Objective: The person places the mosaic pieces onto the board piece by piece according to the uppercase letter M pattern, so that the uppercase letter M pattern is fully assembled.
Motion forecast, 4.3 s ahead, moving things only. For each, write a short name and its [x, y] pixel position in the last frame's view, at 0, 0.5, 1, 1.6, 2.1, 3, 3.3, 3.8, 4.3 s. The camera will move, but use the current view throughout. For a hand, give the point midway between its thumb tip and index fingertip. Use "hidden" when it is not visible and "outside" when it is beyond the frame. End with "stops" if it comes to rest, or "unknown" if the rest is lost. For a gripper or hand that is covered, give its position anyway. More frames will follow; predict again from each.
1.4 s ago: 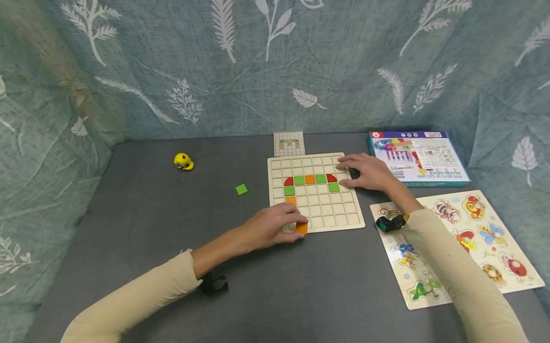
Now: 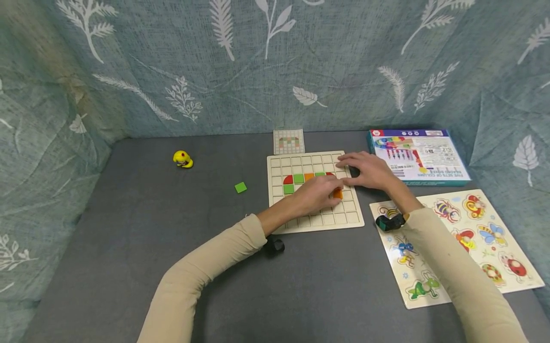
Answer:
left hand: [328, 195] [326, 196] [324, 197] [324, 198] [305, 199] [223, 187] [229, 186] [232, 187] [232, 190]

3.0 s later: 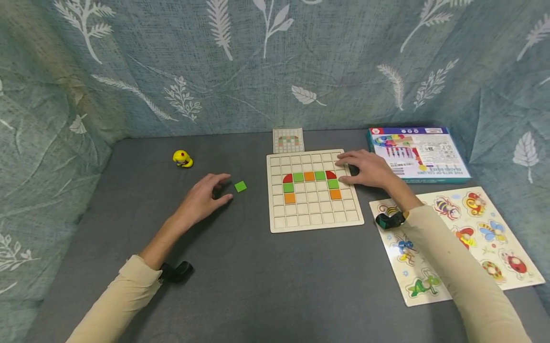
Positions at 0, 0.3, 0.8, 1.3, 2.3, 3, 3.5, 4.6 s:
green square mosaic tile: [241, 187] [241, 187] [241, 187] [241, 186] [241, 187] [252, 186] [301, 187] [313, 187]
left hand: [223, 186] [229, 185] [232, 186] [232, 189] [233, 192] [242, 191] [289, 189] [298, 189]

